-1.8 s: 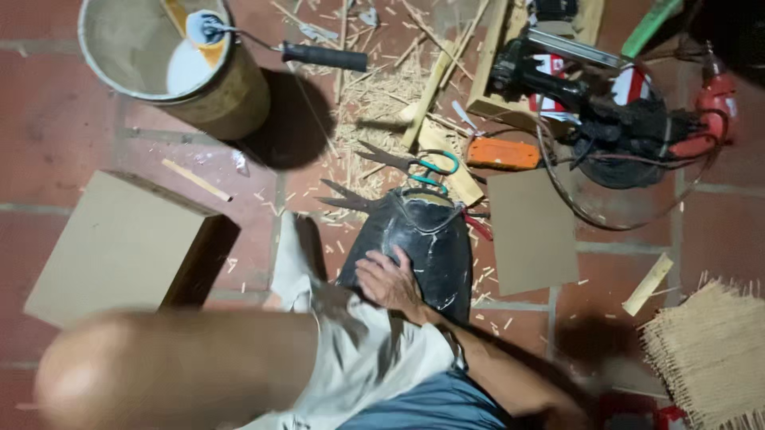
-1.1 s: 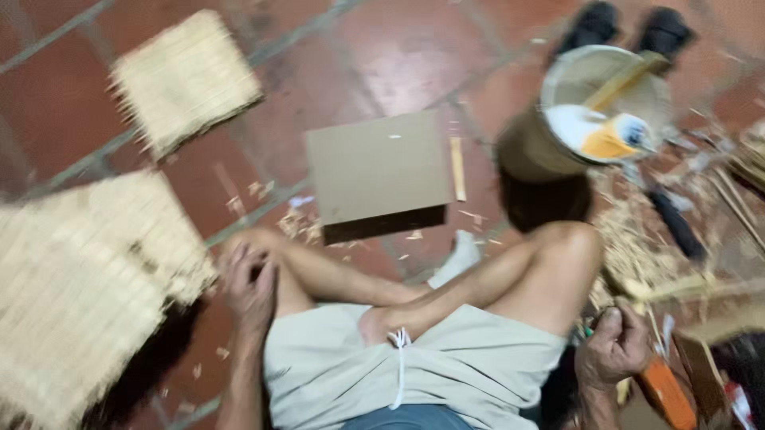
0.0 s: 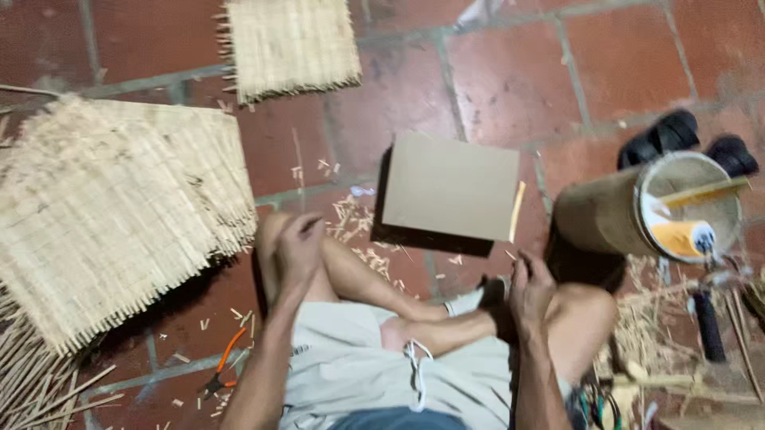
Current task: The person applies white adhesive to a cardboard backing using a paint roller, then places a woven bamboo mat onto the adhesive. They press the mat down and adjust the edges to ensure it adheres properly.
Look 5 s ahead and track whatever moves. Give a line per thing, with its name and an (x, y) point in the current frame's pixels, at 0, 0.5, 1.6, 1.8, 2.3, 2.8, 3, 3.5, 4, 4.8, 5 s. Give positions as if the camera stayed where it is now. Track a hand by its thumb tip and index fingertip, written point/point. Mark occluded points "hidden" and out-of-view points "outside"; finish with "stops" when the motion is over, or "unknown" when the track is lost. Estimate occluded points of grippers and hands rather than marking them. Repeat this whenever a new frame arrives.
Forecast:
paint roller with orange sleeve and black handle: (691, 240) (691, 240) (651, 229) (649, 226) (671, 217) (645, 226) (653, 227) (663, 252) (673, 260) (690, 230) (657, 204)
brown cardboard box backing: (452, 190) (443, 204) (439, 213) (440, 213) (438, 213) (437, 214) (437, 214) (438, 215) (438, 212) (442, 211) (444, 206)
left hand: (315, 225)/(313, 218) (374, 236)/(369, 222) (369, 241)/(366, 227) (368, 241)/(364, 227) (367, 241)/(363, 228) (367, 243)/(364, 229) (367, 241)/(363, 228) (365, 242)/(362, 229) (368, 239)/(365, 228) (374, 241)/(371, 229) (378, 236)/(376, 224)
right hand: (519, 260)/(521, 250) (758, 295)/outside (705, 271)/(708, 263) (702, 267)/(705, 256) (731, 277)/(732, 263) (712, 299)/(693, 298) (718, 304)/(697, 302) (675, 343)/(685, 328) (664, 345)/(688, 336) (684, 330)/(665, 311) (664, 310)/(643, 293)

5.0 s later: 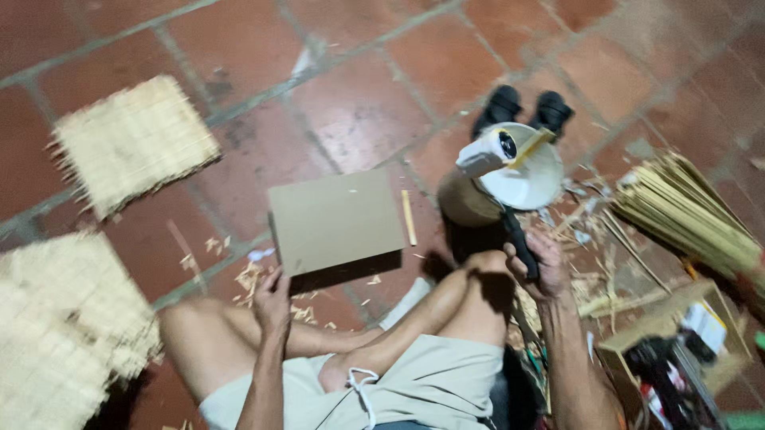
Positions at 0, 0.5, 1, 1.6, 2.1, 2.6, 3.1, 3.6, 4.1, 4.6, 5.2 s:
paint roller with orange sleeve and black handle: (489, 154) (314, 216) (369, 210) (373, 204) (317, 214) (332, 197) (391, 176) (284, 192) (358, 172) (298, 185) (378, 162)
right hand: (529, 234)/(512, 228) (385, 222)/(383, 207) (431, 194)/(422, 181) (429, 179)/(418, 171) (379, 185)/(373, 174) (395, 172)/(386, 160) (435, 148)/(430, 141) (337, 160)/(332, 153) (405, 144)/(403, 136) (343, 152)/(340, 146) (421, 189)/(421, 180)

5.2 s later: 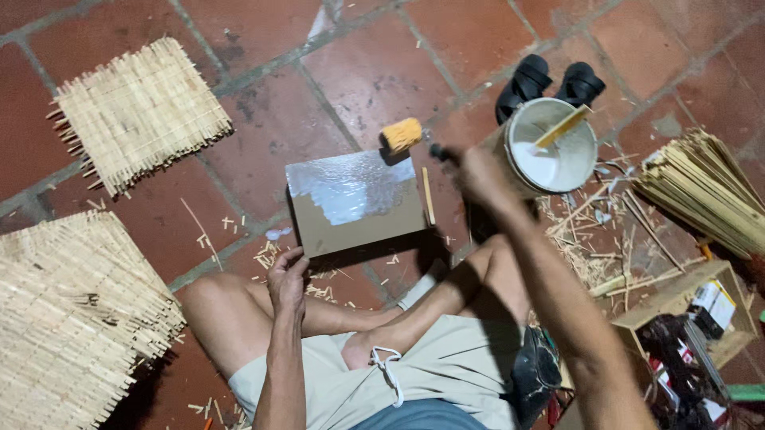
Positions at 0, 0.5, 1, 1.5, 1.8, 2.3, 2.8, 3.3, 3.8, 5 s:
paint roller with orange sleeve and black handle: (403, 135) (417, 233) (328, 189) (311, 185) (304, 208) (297, 219) (399, 228) (327, 222) (442, 204) (292, 170)
left hand: (307, 255)/(305, 246) (307, 257)/(305, 248) (309, 249)/(306, 241) (310, 247)/(308, 239) (272, 252)/(256, 238) (268, 253)/(251, 233) (274, 259)/(250, 238) (280, 261)/(259, 238) (285, 259)/(272, 237) (328, 282)/(319, 289)
right hand: (448, 166)/(447, 156) (453, 285)/(451, 266) (372, 232)/(367, 219) (357, 231)/(351, 218) (349, 266)/(338, 240) (369, 256)/(367, 234) (464, 217)/(453, 204) (392, 203)/(394, 190) (493, 176)/(498, 167) (342, 145)/(350, 132)

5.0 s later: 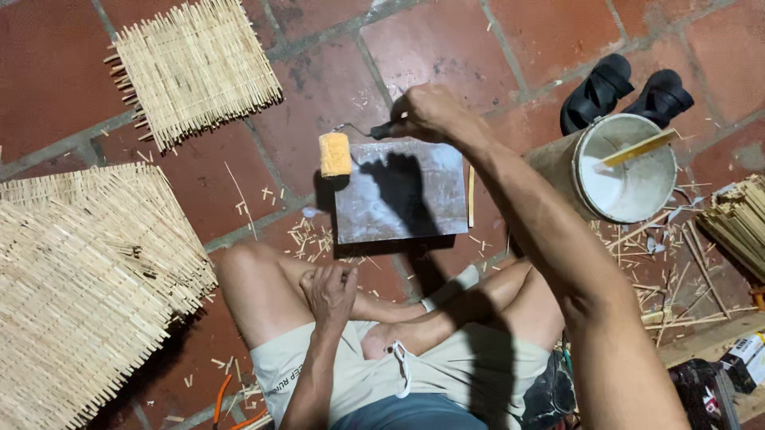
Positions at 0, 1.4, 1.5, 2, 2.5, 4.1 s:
paint roller with orange sleeve and black handle: (335, 154) (443, 202) (392, 220) (458, 228) (348, 234) hidden
woven bamboo mat: (74, 313) (74, 313) (74, 313) (74, 313) (74, 313) (36, 319)
left hand: (354, 271)/(344, 276) (355, 269)/(351, 268) (355, 270)/(349, 269) (352, 275)/(350, 270) (349, 277)/(347, 272) (131, 263)/(91, 269)
right hand: (391, 136)/(400, 122) (508, 193)/(510, 180) (455, 209)/(460, 193) (516, 221)/(530, 215) (407, 222)/(414, 207) unknown

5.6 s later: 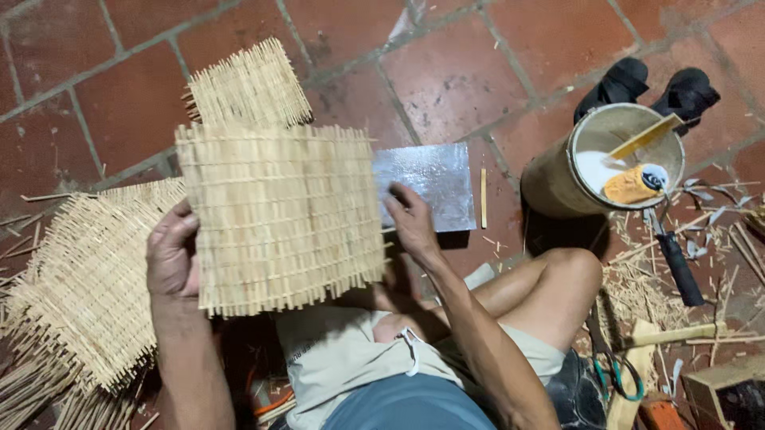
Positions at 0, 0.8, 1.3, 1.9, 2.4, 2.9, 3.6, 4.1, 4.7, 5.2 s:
woven bamboo mat: (285, 219) (348, 159) (397, 217) (415, 193) stops
left hand: (195, 218)/(202, 192) (177, 189)/(171, 181) (329, 246)/(330, 231) (345, 223)/(344, 216) (346, 222)/(345, 216) (347, 221)/(342, 216) (353, 216)/(352, 213) stops
right hand: (390, 196)/(391, 183) (452, 165)/(450, 147) (475, 226)/(476, 218) (479, 211)/(479, 207) (475, 213)/(477, 210) (478, 210)/(480, 207) stops

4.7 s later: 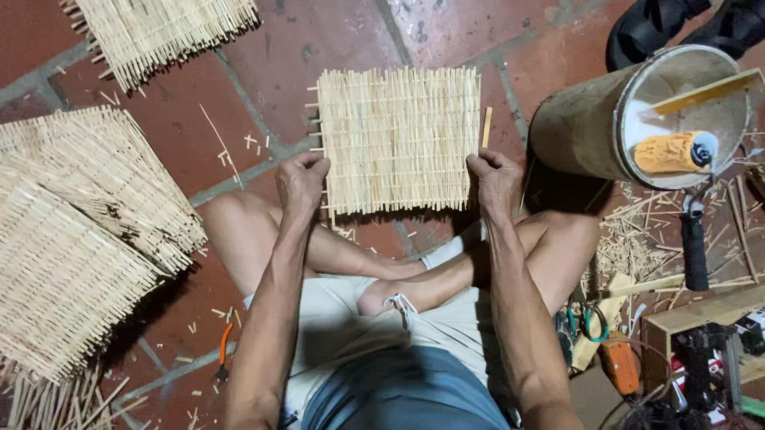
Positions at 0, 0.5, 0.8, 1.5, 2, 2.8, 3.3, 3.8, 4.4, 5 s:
woven bamboo mat: (399, 141) (400, 137) (400, 137) (393, 144) (393, 142) (395, 141) (391, 145) (385, 143) (385, 144) (384, 159)
left hand: (325, 162)/(321, 155) (327, 159)/(323, 151) (325, 159)/(323, 152) (322, 161)/(319, 155) (323, 161)/(320, 154) (345, 158)/(330, 148) (433, 163)/(414, 123) (364, 176)/(345, 146) (421, 173)/(408, 130) (431, 195)/(430, 153)
right hand: (471, 157)/(475, 150) (471, 154)/(475, 146) (471, 154)/(475, 146) (470, 157)/(471, 152) (470, 156)/(473, 151) (473, 149)/(483, 137) (480, 161)/(486, 151) (460, 162)/(468, 155) (459, 161)/(467, 155) (475, 207)/(489, 197)

